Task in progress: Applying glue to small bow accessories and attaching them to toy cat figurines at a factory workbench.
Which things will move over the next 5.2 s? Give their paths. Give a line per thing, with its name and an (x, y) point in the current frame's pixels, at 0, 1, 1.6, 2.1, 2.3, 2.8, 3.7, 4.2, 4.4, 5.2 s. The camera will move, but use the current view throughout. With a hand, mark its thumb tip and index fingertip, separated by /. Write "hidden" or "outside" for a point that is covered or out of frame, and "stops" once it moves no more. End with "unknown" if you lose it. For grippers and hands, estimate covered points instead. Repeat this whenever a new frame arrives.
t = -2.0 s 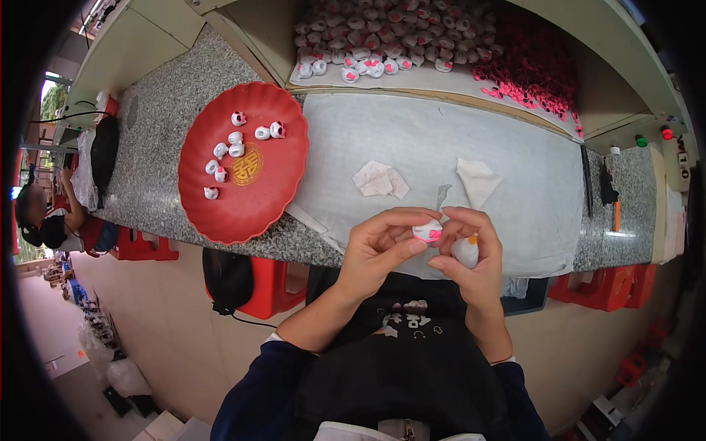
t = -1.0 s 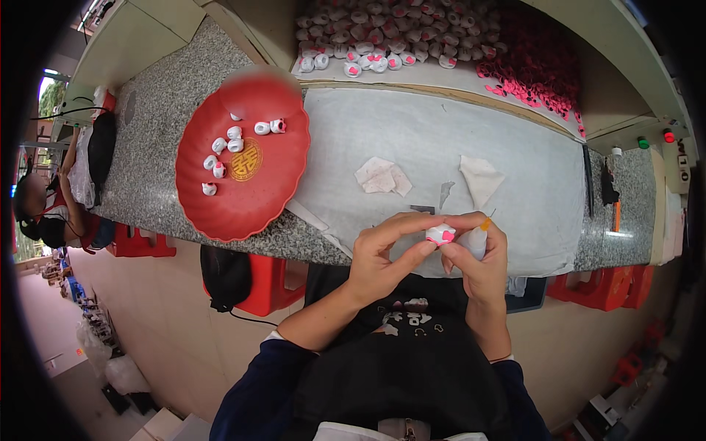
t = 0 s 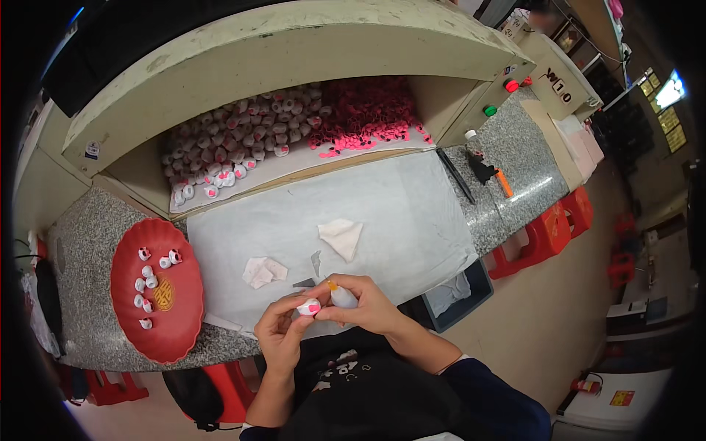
translucent glue bottle with orange nozzle: (343, 297) (339, 283) (388, 276) (378, 272) (377, 262) (371, 312) (360, 332) stops
white toy cat head with pink bow: (309, 308) (176, 310) (164, 318) stops
white toy cat head with pink bow: (281, 150) (281, 150) (281, 191) (283, 236) (284, 285) (289, 302) (295, 302) stops
left hand: (309, 316)/(302, 301) (182, 313)/(171, 298) (284, 159)/(284, 148) (274, 234)/(279, 227) (279, 292)/(282, 275) (299, 317)/(282, 285) (304, 315)/(288, 286) (304, 316)/(288, 288) (307, 315)/(292, 284) (311, 313)/(298, 288)
right hand: (319, 315)/(311, 298) (317, 300)/(306, 278) (366, 288)/(359, 267) (385, 284)/(373, 262) (380, 268)/(372, 243) (363, 333)/(389, 292) (345, 358)/(378, 321) (347, 352)/(378, 319) stops

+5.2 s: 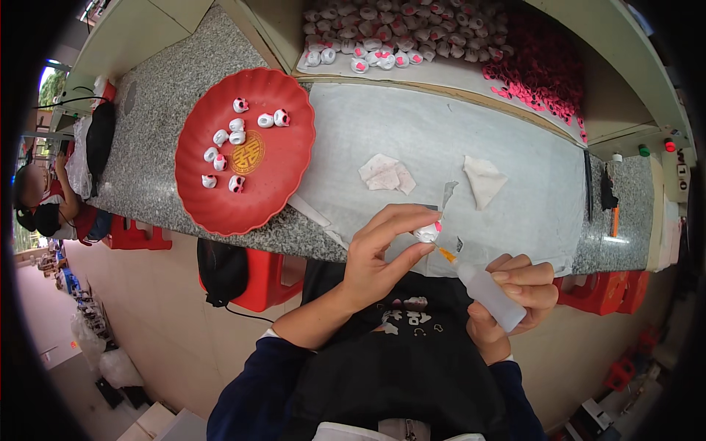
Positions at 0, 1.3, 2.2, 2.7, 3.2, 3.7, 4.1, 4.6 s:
translucent glue bottle with orange nozzle: (490, 294) (520, 134) (490, 248) (479, 244) (475, 251) (473, 250) (481, 260) (443, 234)
white toy cat head with pink bow: (427, 230) (387, 198) (424, 223) (429, 231) (434, 244) (435, 237) (440, 254) (397, 231)
tiny pink sunglasses accessory: hidden (498, 116) (441, 244) (432, 238) (435, 254) (435, 246) hidden hidden
left hand: (429, 248)/(435, 216) (390, 215)/(378, 173) (425, 240)/(419, 211) (426, 246)/(431, 225) (424, 256)/(432, 229) (424, 252)/(433, 224) (431, 268)/(434, 246) (391, 251)/(392, 227)
right hand: (462, 315)/(511, 291) (501, 121)/(502, 115) (452, 247)/(460, 240) (438, 242)/(449, 231) (437, 255)/(442, 226) (436, 249)/(441, 227) (445, 262)/(449, 240) (406, 243)/(406, 215)

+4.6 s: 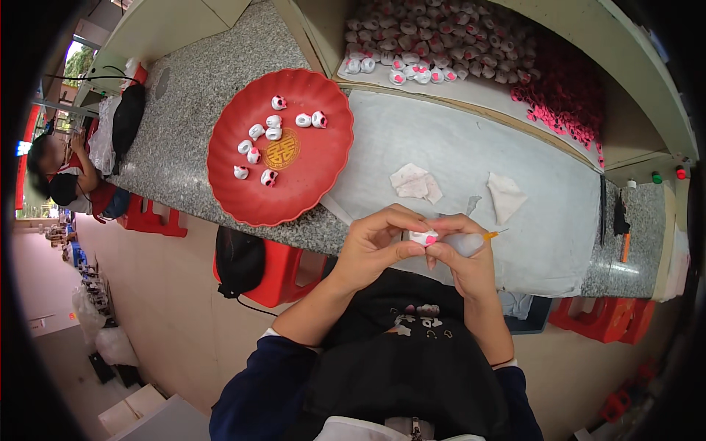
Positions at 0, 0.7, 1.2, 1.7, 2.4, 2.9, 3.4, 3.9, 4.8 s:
translucent glue bottle with orange nozzle: (466, 244) (507, 245) (495, 252) (519, 228) (520, 232) (504, 242) (515, 238) (522, 241) (514, 296)
white toy cat head with pink bow: (424, 237) (475, 199) (475, 226) (456, 219) (436, 216) (428, 213) (302, 132) stops
white toy cat head with pink bow: hidden hidden hidden hidden hidden hidden hidden (443, 65) (440, 233)
tiny pink sunglasses accessory: hidden (481, 205) (476, 229) (454, 222) (437, 222) (429, 220) hidden hidden hidden
white triangular folded tissue: (505, 196) (505, 196) (505, 196) (505, 196) (488, 215) (513, 203) stops
left hand: (417, 255)/(420, 232) (478, 200)/(476, 184) (461, 216)/(468, 211) (451, 233)/(456, 209) (436, 230)/(434, 204) (430, 232)/(427, 199) (386, 135)/(383, 128) (442, 67)/(446, 59) (438, 252)/(440, 219)
right hand: (430, 249)/(432, 223) (476, 229)/(490, 218) (465, 234)/(485, 210) (504, 213)/(513, 195) (495, 220)/(501, 211) (480, 222)/(486, 218) (502, 226)/(513, 219) (510, 249)/(524, 224) (492, 314)/(533, 294)

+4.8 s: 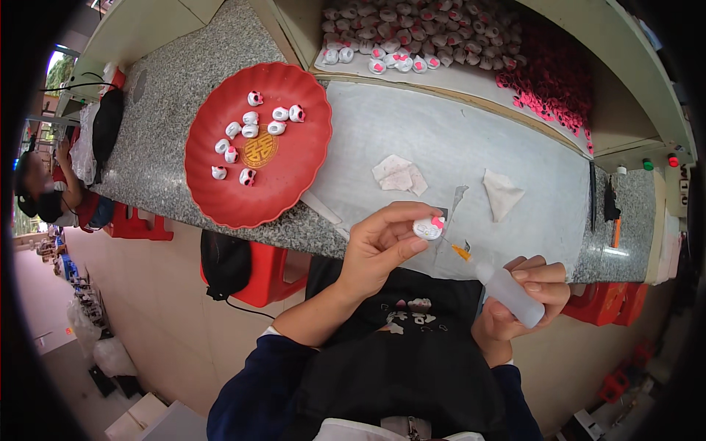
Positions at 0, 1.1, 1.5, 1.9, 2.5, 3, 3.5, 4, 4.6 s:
translucent glue bottle with orange nozzle: (509, 291) (500, 297) (498, 299) (492, 299) (549, 131) (537, 115) (492, 236) (485, 234) (478, 245)
white toy cat head with pink bow: (428, 227) (431, 229) (435, 234) (433, 233) (390, 199) (404, 203) (427, 219) (434, 227) (440, 243)
tiny pink sunglasses accessory: hidden hidden hidden hidden hidden (521, 102) (443, 241) (436, 235) (442, 253)
left hand: (426, 247)/(428, 212) (428, 249)/(430, 210) (431, 252)/(434, 215) (428, 249)/(436, 218) (397, 218)/(394, 179) (407, 223)/(407, 186) (422, 234)/(427, 205) (432, 244)/(435, 217) (427, 254)/(438, 231)
right hand: (486, 311)/(528, 288) (477, 312)/(522, 296) (474, 317)/(520, 296) (463, 317)/(513, 298) (532, 130)/(540, 123) (529, 114)/(531, 104) (455, 243)/(464, 233) (446, 238)/(457, 228) (443, 254)/(449, 229)

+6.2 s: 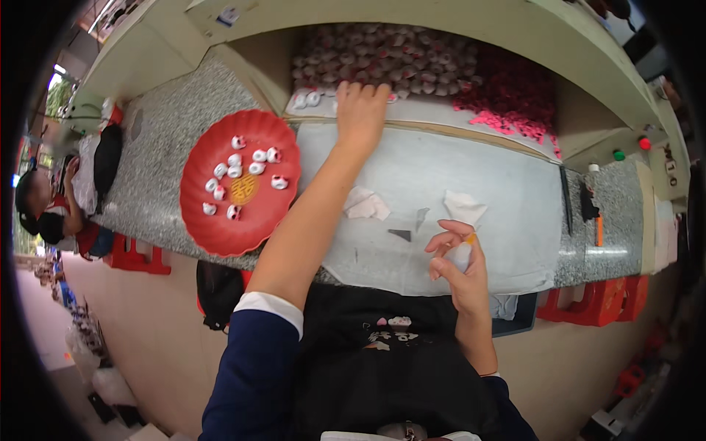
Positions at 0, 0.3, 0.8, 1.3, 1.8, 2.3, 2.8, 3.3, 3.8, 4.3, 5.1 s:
translucent glue bottle with orange nozzle: (460, 255) (473, 248) (497, 249) (455, 299) (447, 297) (448, 300) (449, 298) (451, 295) (500, 147) (490, 145) (453, 251)
white toy cat head with pink bow: hidden (393, 166) (387, 234) (387, 240) (388, 241) (389, 242) (389, 243) (393, 243) (347, 219) (357, 223) (388, 240)
left hand: (381, 105)/(384, 90) (390, 169)/(390, 145) (376, 241)/(381, 222) (387, 256)/(383, 225) unknown
right hand: (438, 258)/(444, 226) (469, 263)/(472, 233) (498, 251)/(510, 233) (427, 317)/(473, 293) (419, 314)/(464, 293) (418, 313)/(462, 296) (424, 312)/(466, 295) (424, 308)/(464, 289) (486, 151)/(491, 135) (485, 143)/(483, 128) (418, 255)/(429, 250)

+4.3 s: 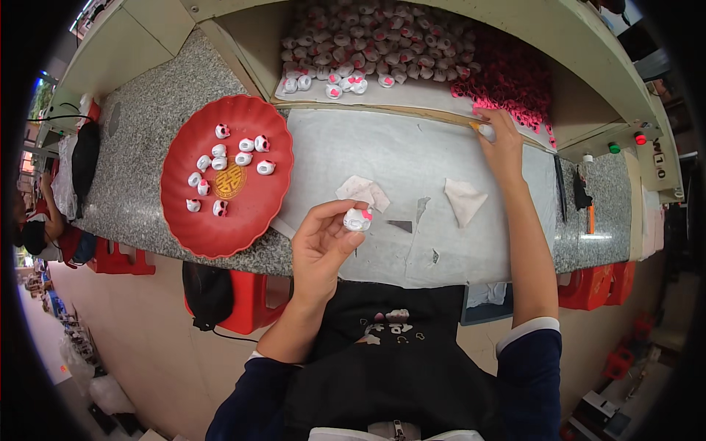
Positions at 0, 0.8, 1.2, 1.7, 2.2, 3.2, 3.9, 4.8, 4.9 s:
translucent glue bottle with orange nozzle: (487, 132) (459, 245) (448, 243) (435, 259) (439, 258) (441, 253) (470, 245) (487, 281) (478, 291)
white toy cat head with pink bow: (356, 219) (392, 237) (394, 245) (400, 253) (404, 252) (392, 263) (215, 206) stops
white toy cat head with pink bow: (386, 80) (386, 80) (386, 80) (386, 80) (386, 80) (386, 80) hidden (384, 238) (386, 238)
tiny pink sunglasses accessory: hidden (415, 251) (402, 252) (404, 261) (408, 260) hidden hidden hidden hidden
left hand: (361, 237)/(348, 204) (391, 251)/(387, 225) (395, 261)/(392, 235) (392, 265)/(398, 240) (395, 266)/(402, 244) (393, 271)/(397, 250) (386, 87)/(391, 73) (385, 252)/(388, 230) (387, 253)/(390, 231)
right hand: (481, 131)/(479, 115) (423, 251)/(433, 245) (412, 252)/(420, 247) (399, 273)/(411, 239) (406, 265)/(409, 239) (407, 268)/(409, 246) (458, 258)/(471, 214) (468, 296)/(503, 270) (451, 309)/(494, 280)

